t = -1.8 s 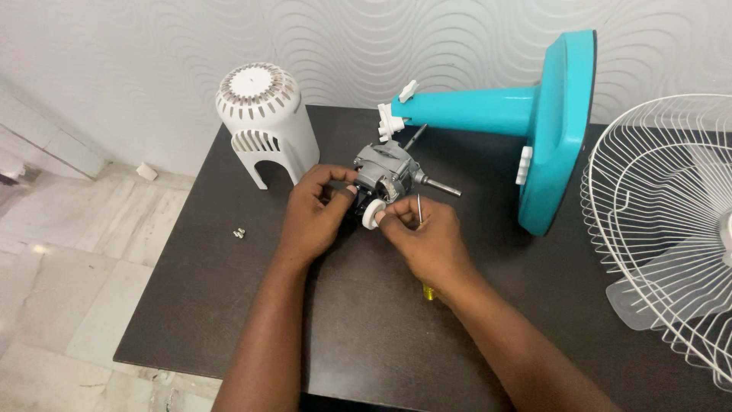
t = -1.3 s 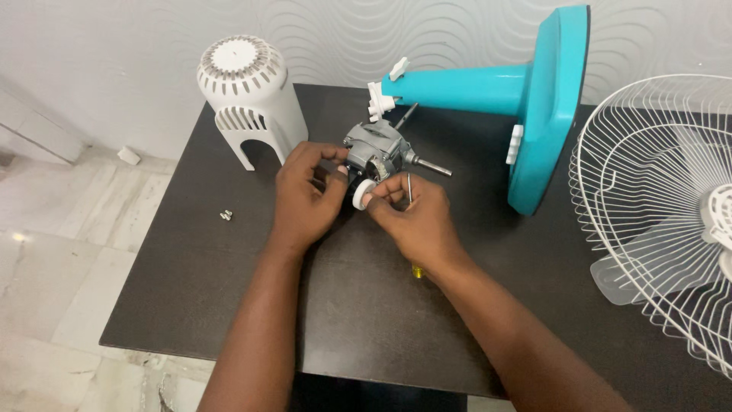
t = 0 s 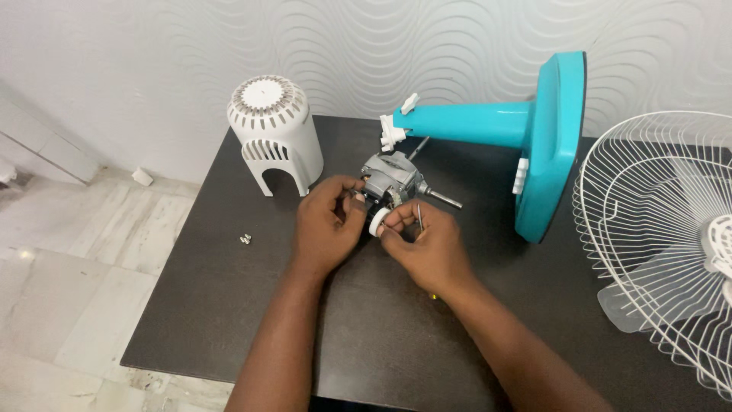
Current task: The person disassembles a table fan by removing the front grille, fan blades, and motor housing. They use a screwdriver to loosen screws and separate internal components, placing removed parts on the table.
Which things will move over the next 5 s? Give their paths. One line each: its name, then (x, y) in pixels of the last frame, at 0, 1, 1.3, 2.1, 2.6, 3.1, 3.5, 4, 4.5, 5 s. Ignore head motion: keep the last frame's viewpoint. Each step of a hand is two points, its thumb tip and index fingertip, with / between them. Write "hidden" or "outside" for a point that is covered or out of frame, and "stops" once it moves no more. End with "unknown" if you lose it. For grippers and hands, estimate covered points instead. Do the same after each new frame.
small screw with wide head: hidden (392, 223) (392, 222) (392, 212) (336, 231) (289, 246) (286, 248) (265, 237) (255, 235) (251, 234)
left hand: (359, 197)/(357, 186) (360, 202)/(358, 185) (367, 212)/(367, 198) (387, 218)/(383, 207) (360, 217)/(349, 212) (290, 248)/(280, 249) (292, 254)/(266, 251) (266, 245)/(256, 272) (260, 238)/(251, 269) (258, 235)/(249, 270)
right hand: (382, 231)/(387, 224) (394, 228)/(394, 220) (396, 228)/(394, 217) (392, 218)/(392, 209) (387, 220)/(389, 213) stops

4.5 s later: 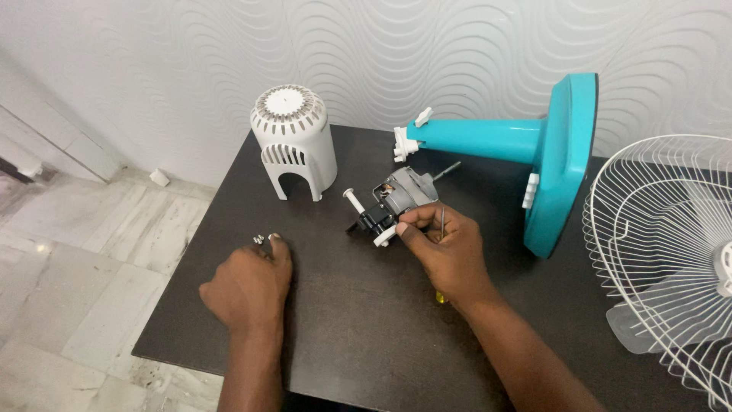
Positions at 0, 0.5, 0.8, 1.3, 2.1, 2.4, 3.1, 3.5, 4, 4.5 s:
round white plastic gear: (384, 236) (384, 236) (384, 236) (384, 236) (387, 235) (388, 236) (390, 239) (392, 239) (399, 239) (405, 232)
left hand: (275, 240)/(265, 270) (273, 237)/(263, 271) (274, 237)/(261, 268) (272, 235)/(263, 265) (367, 242)/(359, 208) (376, 238)/(360, 213) stops
right hand: (399, 227)/(401, 222) (400, 226)/(403, 223) (401, 226)/(402, 223) (401, 225)/(402, 222) (385, 252)/(403, 228) (379, 256)/(402, 228) (384, 258)/(406, 231) (387, 261)/(406, 232) (392, 259)/(408, 227) (398, 249)/(410, 214)

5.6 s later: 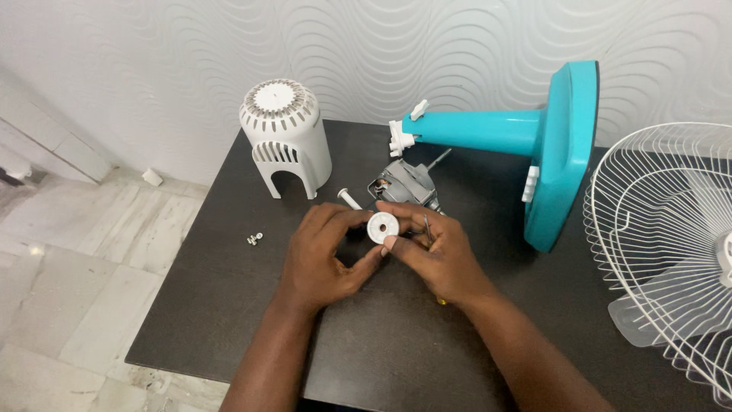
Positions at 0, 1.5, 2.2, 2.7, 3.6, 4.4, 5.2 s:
round white plastic gear: (383, 228) (526, 288) (590, 323) (597, 331) (591, 325) stops
yellow-handled screwdriver: (435, 259) (581, 365) outside outside (498, 301) hidden (464, 244)
left hand: (382, 247)/(369, 215) (518, 288)/(513, 273) (591, 320)/(581, 308) (594, 324)/(584, 312) (489, 256)/(486, 248) (382, 182)/(379, 166) (398, 200)/(376, 175)
right hand: (390, 242)/(381, 204) (545, 299)/(553, 301) (624, 347)/(608, 345) (622, 355)/(617, 353) (477, 283)/(481, 283) (432, 202)/(447, 189) (428, 213)/(428, 195)

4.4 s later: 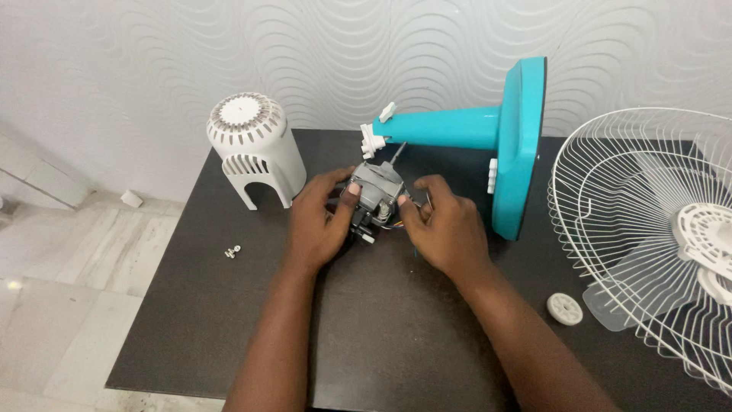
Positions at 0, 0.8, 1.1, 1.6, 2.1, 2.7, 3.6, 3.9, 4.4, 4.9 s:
grey fan motor with black gearbox: (375, 191) (378, 198) (379, 201) (363, 190) (359, 186) stops
yellow-handled screwdriver: hidden (438, 240) (438, 239) (433, 235) (416, 213) (406, 234) hidden hidden hidden hidden
left hand: (352, 186)/(350, 170) (370, 202)/(348, 180) (375, 209)/(360, 178) (359, 188)/(340, 169) (357, 184)/(335, 166) (355, 183)/(335, 167) (355, 184)/(336, 165) (356, 185)/(337, 166) (354, 210)/(336, 164) (357, 217)/(336, 162)
right hand: (404, 201)/(417, 188) (401, 213)/(400, 195) (402, 213)/(400, 195) (410, 211)/(404, 199) (412, 218)/(402, 187) (379, 246)/(389, 198) (372, 244)/(382, 217) (378, 238)/(377, 214) (374, 233)/(379, 207) (369, 240)/(386, 203)

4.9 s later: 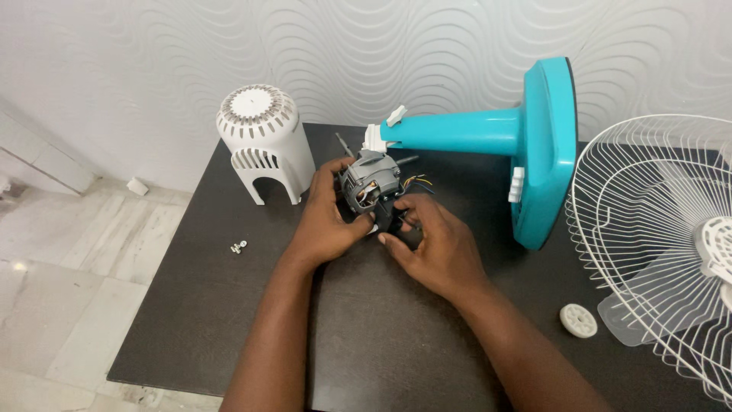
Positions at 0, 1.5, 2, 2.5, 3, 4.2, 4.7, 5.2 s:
right hand: (380, 241)/(399, 204) (417, 219)/(419, 206) (419, 219)/(424, 221) (413, 223)/(421, 219) (410, 224)/(420, 219) (411, 227)/(414, 223) (416, 223)/(416, 206) (422, 219)/(413, 238)

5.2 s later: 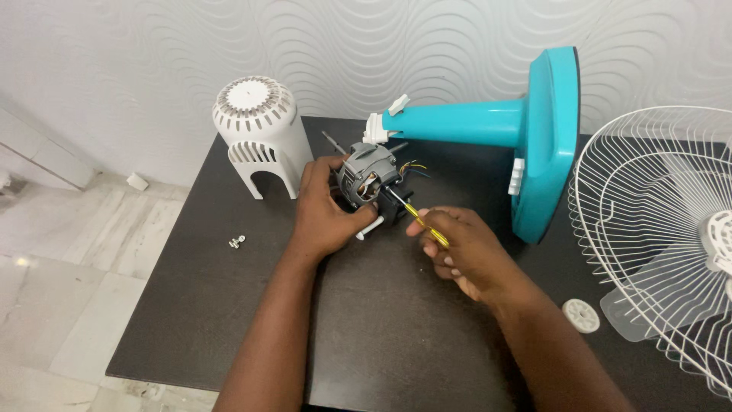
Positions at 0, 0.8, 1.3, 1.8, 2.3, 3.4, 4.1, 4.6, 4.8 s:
right hand: (423, 214)/(414, 233) (411, 219)/(422, 208) (423, 212)/(420, 199) (417, 219)/(419, 195) (417, 216)/(423, 189) (421, 215)/(423, 187) (418, 220)/(426, 185) (424, 213)/(426, 183) (422, 222)/(429, 177)

